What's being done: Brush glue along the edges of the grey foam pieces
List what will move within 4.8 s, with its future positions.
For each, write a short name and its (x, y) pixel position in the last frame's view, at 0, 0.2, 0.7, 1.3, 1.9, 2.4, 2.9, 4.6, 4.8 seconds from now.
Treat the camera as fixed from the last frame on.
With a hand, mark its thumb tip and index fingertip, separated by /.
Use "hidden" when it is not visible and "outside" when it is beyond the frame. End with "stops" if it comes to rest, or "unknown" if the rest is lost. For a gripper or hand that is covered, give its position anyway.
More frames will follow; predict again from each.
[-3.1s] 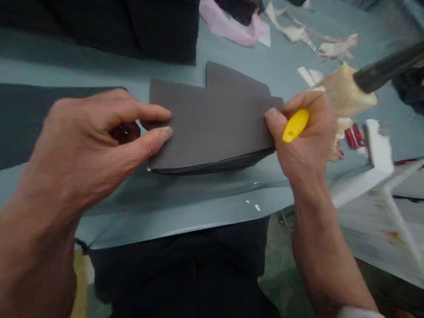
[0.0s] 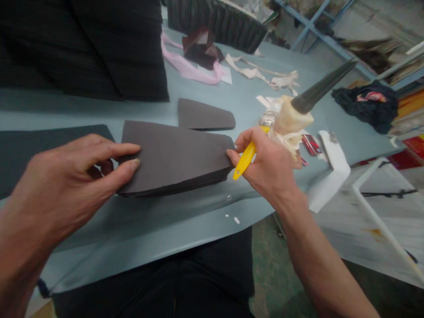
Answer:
yellow-handled glue brush: (257, 141) (255, 135) (222, 136) (222, 138) stops
left hand: (133, 159)/(139, 151) (137, 162)/(143, 153) (125, 157)/(142, 147) (131, 199)/(122, 192) (120, 195)/(120, 199) (97, 202)/(106, 217) (74, 232)/(75, 269) unknown
right hand: (231, 153)/(238, 149) (223, 147)/(230, 142) (196, 155)/(202, 147) stops

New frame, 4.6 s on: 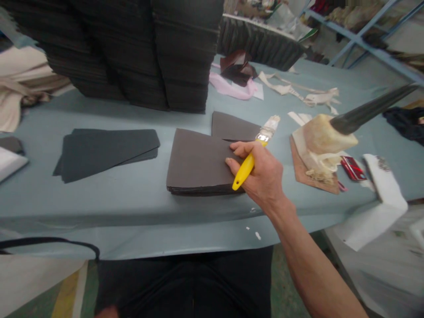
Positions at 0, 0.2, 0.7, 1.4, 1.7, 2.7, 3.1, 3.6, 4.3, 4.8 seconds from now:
yellow-handled glue brush: (256, 151) (256, 150) (258, 151) (259, 154) (263, 151) (241, 141) stops
right hand: (229, 160)/(236, 156) (228, 160)/(235, 155) (231, 160)/(238, 156) (234, 160)/(238, 157) (239, 158)/(243, 152) (220, 147)/(225, 144) (221, 146)/(227, 144) (221, 144)/(228, 142) (223, 145)/(227, 142) (225, 143)/(228, 140)

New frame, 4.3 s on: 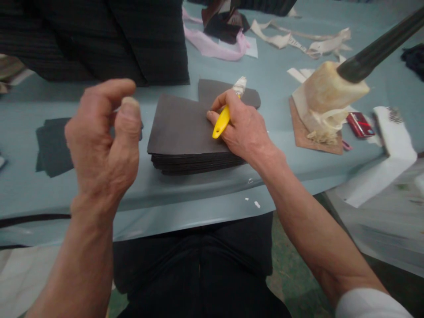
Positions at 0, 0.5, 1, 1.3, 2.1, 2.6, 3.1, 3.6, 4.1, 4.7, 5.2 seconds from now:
yellow-handled glue brush: (229, 108) (230, 107) (226, 109) (225, 111) (219, 114) (220, 121) (222, 116) (221, 120) (224, 119) (231, 94) outside
thin dark tapered sheet: (60, 148) (60, 148) (60, 148) (60, 148) (60, 148) (60, 148) (60, 148) (60, 148) (67, 113) outside hidden
left hand: (136, 105)/(137, 86) (203, 110)/(194, 112) (206, 106)/(194, 101) (200, 112)/(195, 107) (192, 119)/(190, 105) (193, 120)/(192, 107) (194, 118)/(194, 105) (122, 106)/(114, 95) (98, 136)/(101, 140) (8, 107)/(47, 112) (26, 126)/(42, 110)
right hand: (208, 115)/(212, 112) (210, 113)/(214, 109) (210, 111)/(212, 109) (208, 113)/(211, 110) (207, 119)/(207, 116) (208, 123)/(206, 122) (208, 122)/(208, 118) (208, 121)/(208, 120) (208, 123)/(209, 121) (202, 102)/(206, 99) outside

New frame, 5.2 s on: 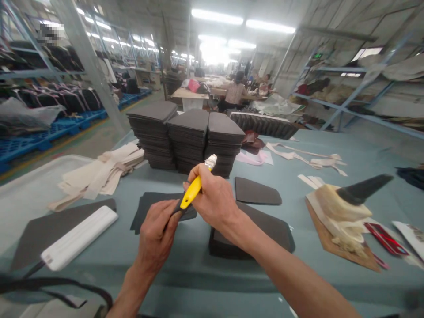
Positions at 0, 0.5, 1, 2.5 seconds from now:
yellow-handled glue brush: (199, 179) (192, 158) (275, 184) (313, 229)
thin dark tapered sheet: (180, 205) (170, 174) (217, 194) (251, 223)
left hand: (177, 214)/(180, 204) (155, 201)/(172, 202) (196, 199)/(189, 203) (229, 214)/(214, 222)
right hand: (186, 187)/(190, 182) (177, 164)/(179, 166) (255, 181)/(263, 185) (290, 226)/(298, 230)

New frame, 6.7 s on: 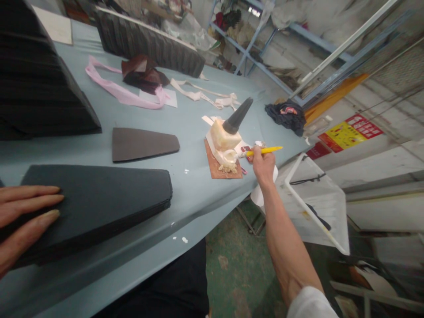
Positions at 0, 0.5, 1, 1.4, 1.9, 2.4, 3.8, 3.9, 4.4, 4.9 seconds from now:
yellow-handled glue brush: (256, 153) (254, 153) (257, 158) (240, 162) (95, 222) (78, 207) (172, 137) (163, 136) (138, 137) (133, 140)
right hand: (255, 147)/(249, 156) (254, 148)/(249, 160) (254, 154)/(251, 163) (246, 152)/(243, 161) (66, 219)/(99, 216) (48, 200)/(86, 199) (170, 125)/(171, 137) (157, 124)/(161, 137) (123, 130)/(135, 143) (118, 139)/(129, 146)

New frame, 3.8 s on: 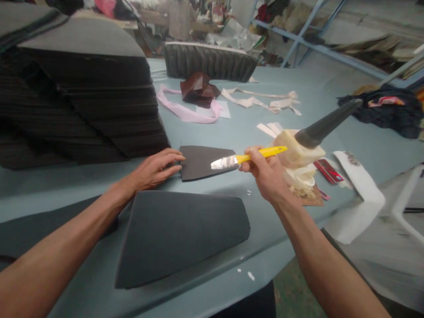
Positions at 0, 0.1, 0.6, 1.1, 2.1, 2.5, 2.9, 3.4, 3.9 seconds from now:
yellow-handled glue brush: (248, 157) (238, 157) (212, 158) (207, 161) (217, 163) (230, 160) (218, 161) (212, 164) (213, 165)
right hand: (251, 146)/(243, 155) (237, 146)/(233, 156) (202, 153)/(206, 163) (197, 162)/(201, 165) (208, 165)/(210, 167) (223, 163)/(223, 164) (210, 163)/(211, 164) (203, 167)/(204, 168) (205, 169)/(205, 168)

